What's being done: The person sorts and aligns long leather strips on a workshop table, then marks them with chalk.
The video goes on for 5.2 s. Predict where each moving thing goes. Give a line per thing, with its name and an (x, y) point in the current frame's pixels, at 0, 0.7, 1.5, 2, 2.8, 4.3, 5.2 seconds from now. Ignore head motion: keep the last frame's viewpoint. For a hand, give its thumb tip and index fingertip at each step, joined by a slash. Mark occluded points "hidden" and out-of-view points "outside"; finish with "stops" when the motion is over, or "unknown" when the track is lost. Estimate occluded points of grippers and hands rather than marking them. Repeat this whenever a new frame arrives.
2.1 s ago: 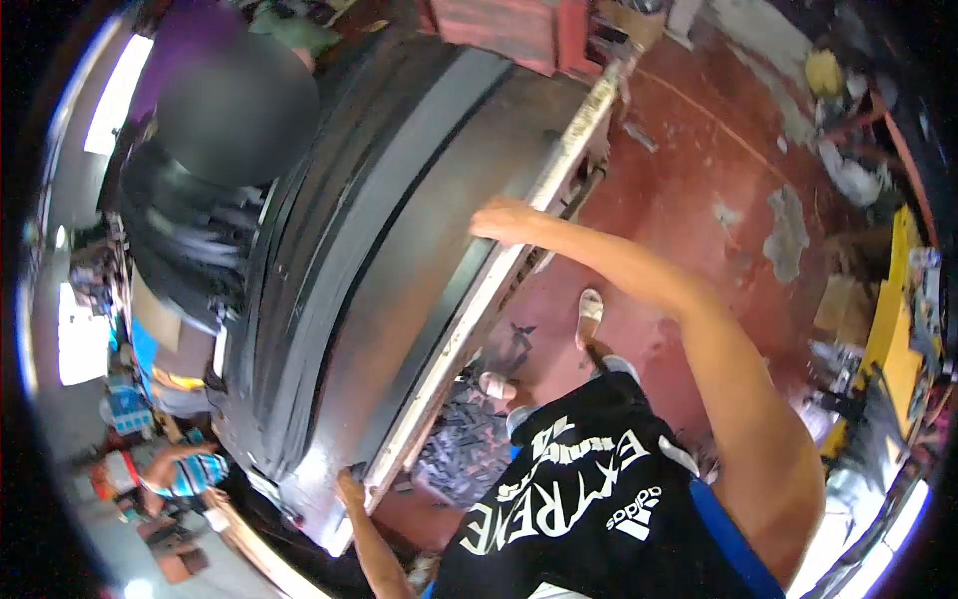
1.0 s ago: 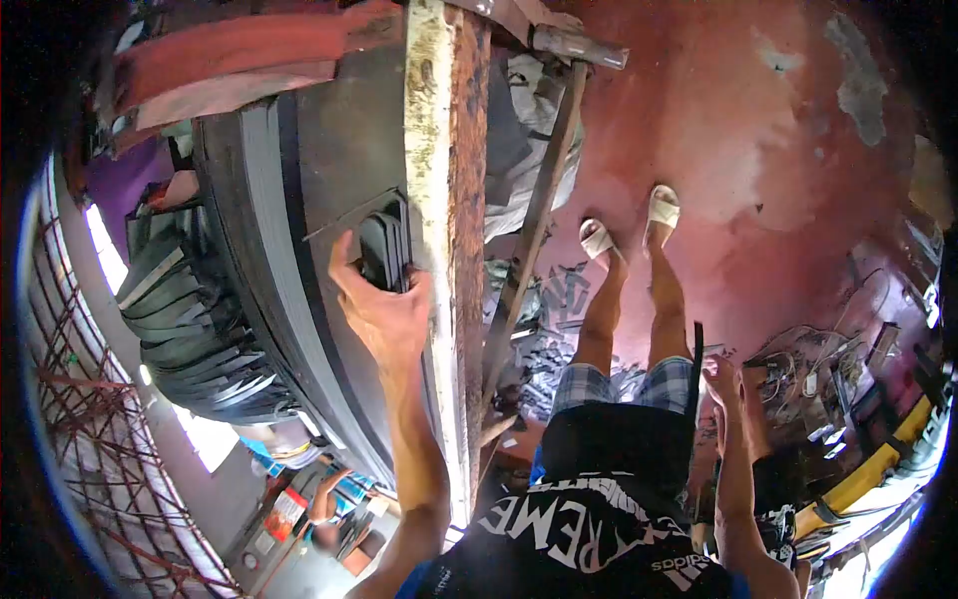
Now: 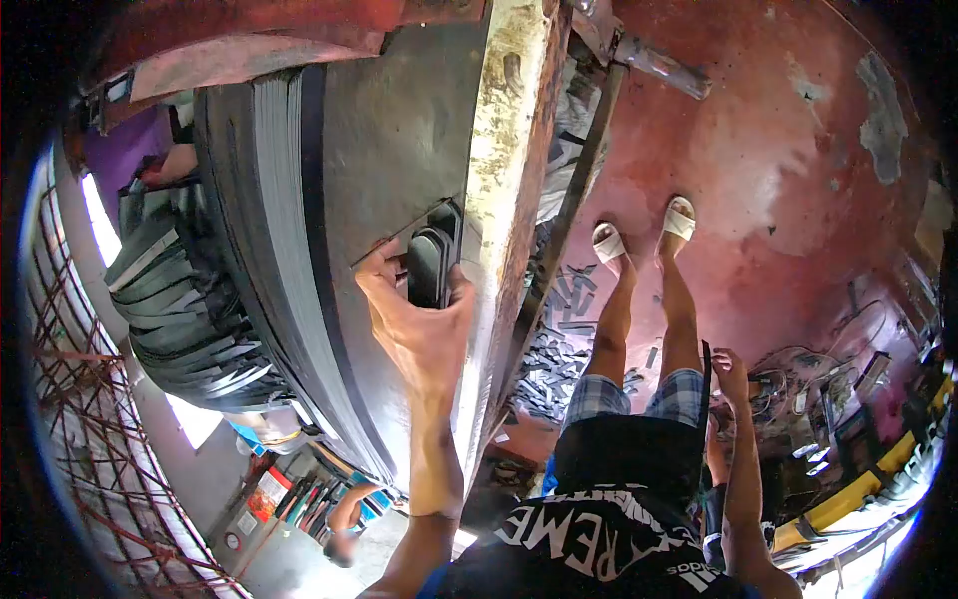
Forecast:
stack of long black leather strips: (433, 285) (433, 280) (433, 278) (432, 262) (435, 276) (462, 329) (469, 336)
left hand: (451, 272)/(389, 243) (453, 274)/(391, 240) (447, 266)/(388, 222) (459, 240)/(379, 198) (449, 268)/(373, 229) (439, 284)/(357, 246) (441, 263)/(358, 228)
right hand: (713, 359)/(714, 349) (714, 349)/(714, 339) (712, 341)/(712, 329) (714, 333)/(714, 323) stops

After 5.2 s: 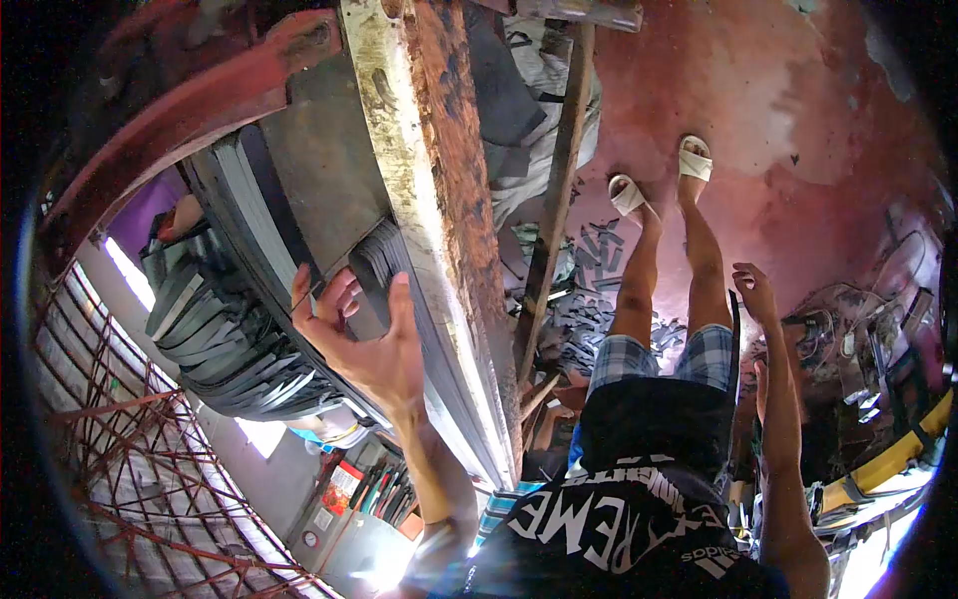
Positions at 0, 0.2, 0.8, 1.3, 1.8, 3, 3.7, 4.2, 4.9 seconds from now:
stack of long black leather strips: (425, 341) (424, 338) (423, 336) (424, 336) (424, 335) (427, 346) (435, 351) (380, 266) (647, 307)
left hand: (391, 278)/(304, 270) (391, 274)/(308, 260) (390, 275)/(299, 260) (392, 267)/(305, 255) (383, 264)/(303, 256) (396, 255)/(305, 244) (396, 247)/(308, 227) (402, 266)/(307, 251) (423, 449)/(397, 440)
right hand: (735, 276)/(735, 264) (735, 274)/(733, 261) (732, 273)/(729, 261) (733, 272)/(731, 260) (732, 273)/(731, 261) (731, 272)/(730, 259) (730, 272)/(730, 260) (757, 285)/(756, 275) (611, 332)/(604, 285)

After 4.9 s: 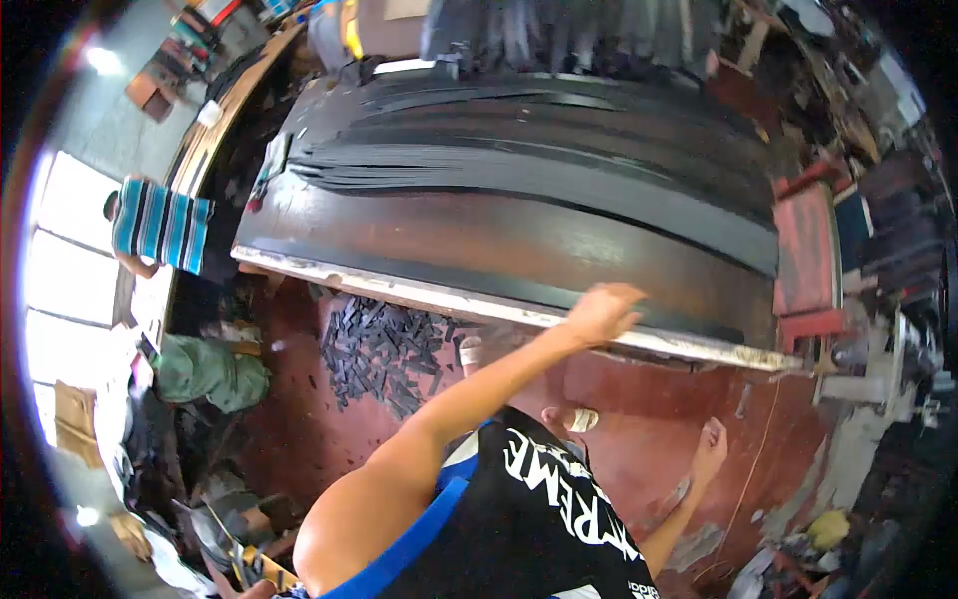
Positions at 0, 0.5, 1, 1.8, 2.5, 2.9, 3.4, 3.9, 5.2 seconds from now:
black leather template strip marked XL: hidden (501, 127) (501, 127) (501, 127) (501, 127) (509, 128) (518, 103) (540, 161) (488, 147)
left hand: (632, 317)/(641, 294) (365, 210)/(367, 202) (393, 150)/(396, 146) (412, 140)/(410, 136) (420, 120)/(425, 112) (411, 124)/(414, 114) (375, 101)/(374, 103) (345, 157)/(342, 160) (394, 142)/(397, 133)
right hand: (703, 428)/(707, 421) (606, 256)/(609, 246) (617, 155)/(619, 151) (592, 154)/(596, 152) (625, 139)/(626, 125) (638, 145)/(638, 132) (662, 131)/(685, 128) (640, 177)/(665, 182) (654, 186)/(656, 170)

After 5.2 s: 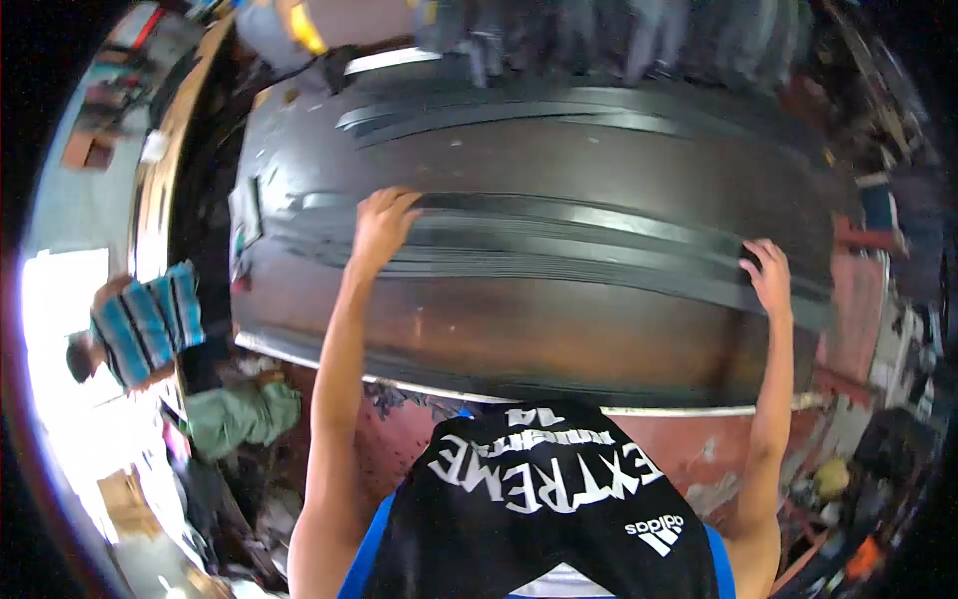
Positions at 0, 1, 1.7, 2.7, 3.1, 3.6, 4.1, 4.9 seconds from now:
black leather template strip marked XL: (554, 210) (530, 445) (612, 443) (612, 427) (609, 422) (551, 421) (498, 427) (428, 428)
left hand: (418, 213)/(419, 197) (273, 314)/(273, 312) (304, 371)/(299, 369) (300, 373)/(296, 367) (298, 369)/(293, 362) (309, 371)/(304, 362) (323, 361)/(317, 350) (427, 374)/(429, 366)
right hand: (744, 264)/(748, 244) (764, 368)/(773, 372) (722, 390)/(729, 394) (719, 388)/(727, 394) (720, 388)/(728, 395) (672, 412)/(688, 391) (642, 409)/(647, 387) (643, 406)/(648, 383)

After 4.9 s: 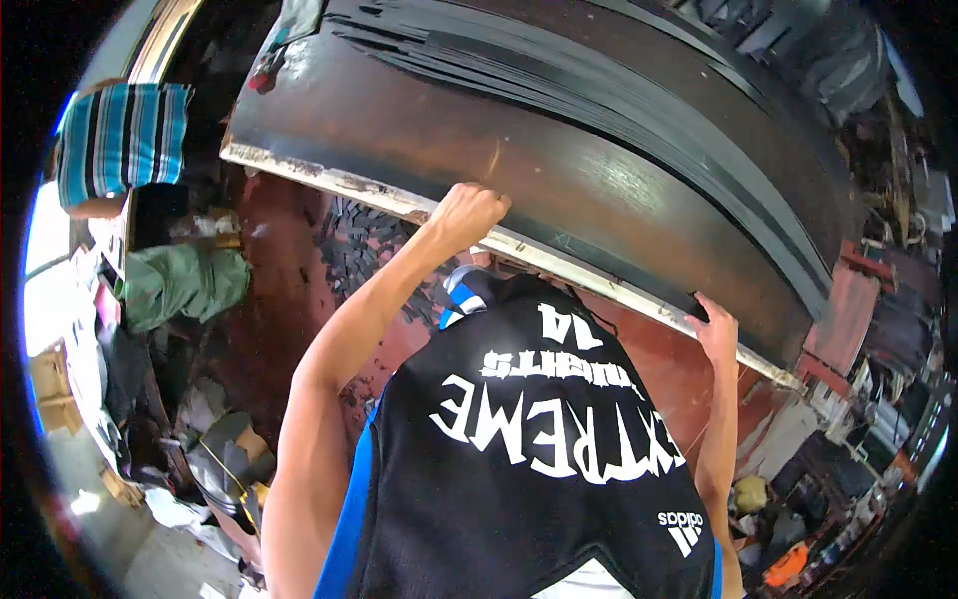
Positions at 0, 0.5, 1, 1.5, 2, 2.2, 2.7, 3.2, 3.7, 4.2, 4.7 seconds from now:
black leather template strip marked XL: (557, 237) (538, 220) (490, 197) (473, 176) (432, 179) (419, 174) (374, 164) (354, 155) stops
left hand: (489, 214)/(494, 206) (501, 213)/(503, 208) (392, 184)/(412, 155) (361, 153)/(362, 150) (352, 159)/(369, 141) (317, 150)/(337, 131) (300, 142)/(304, 138) (282, 145)/(288, 132) (284, 146)/(291, 131) (283, 151)/(290, 124) (212, 165)/(212, 144)
right hand: (690, 319)/(699, 295) (689, 317)/(697, 295) (685, 318)/(694, 296) (682, 320)/(694, 295) (476, 230)/(488, 181) (462, 219)/(472, 191) (362, 183)/(375, 148) (339, 169)/(349, 147) (308, 169)/(317, 138) (301, 158)/(304, 133) (290, 155)/(300, 133)

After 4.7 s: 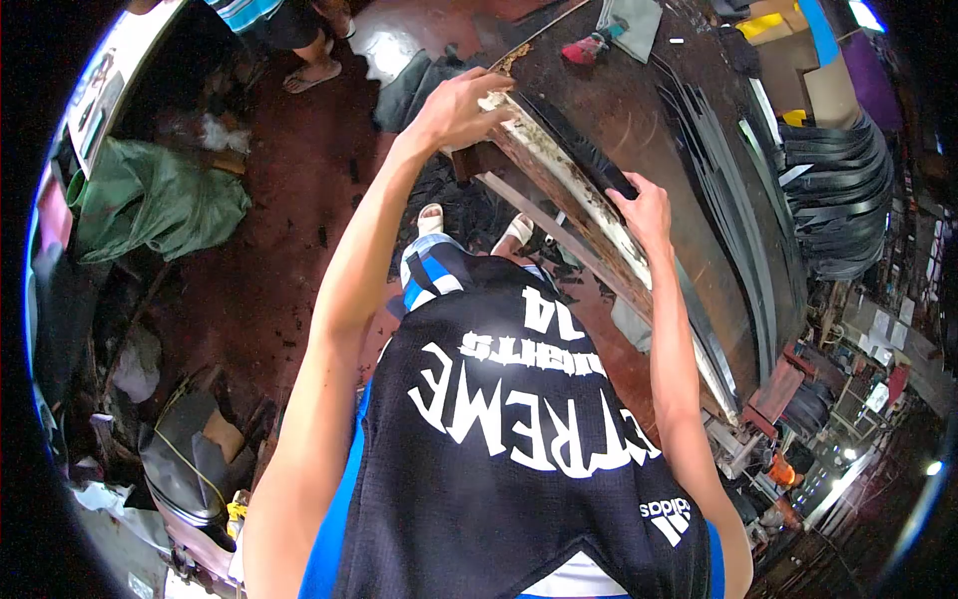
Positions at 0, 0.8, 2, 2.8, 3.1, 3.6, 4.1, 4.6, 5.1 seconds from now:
knife with red and teal handle: (593, 43) (593, 43) (556, 155) (604, 174) (606, 173) (608, 172) (612, 168) (614, 169) (622, 166)
left hand: (509, 115)/(511, 82) (513, 96)/(512, 75) (552, 172)/(540, 168) (597, 197)/(595, 174) (600, 195)/(602, 170) (599, 195)/(603, 169) (600, 196)/(613, 166) (604, 199)/(613, 170) (619, 192)/(620, 168)

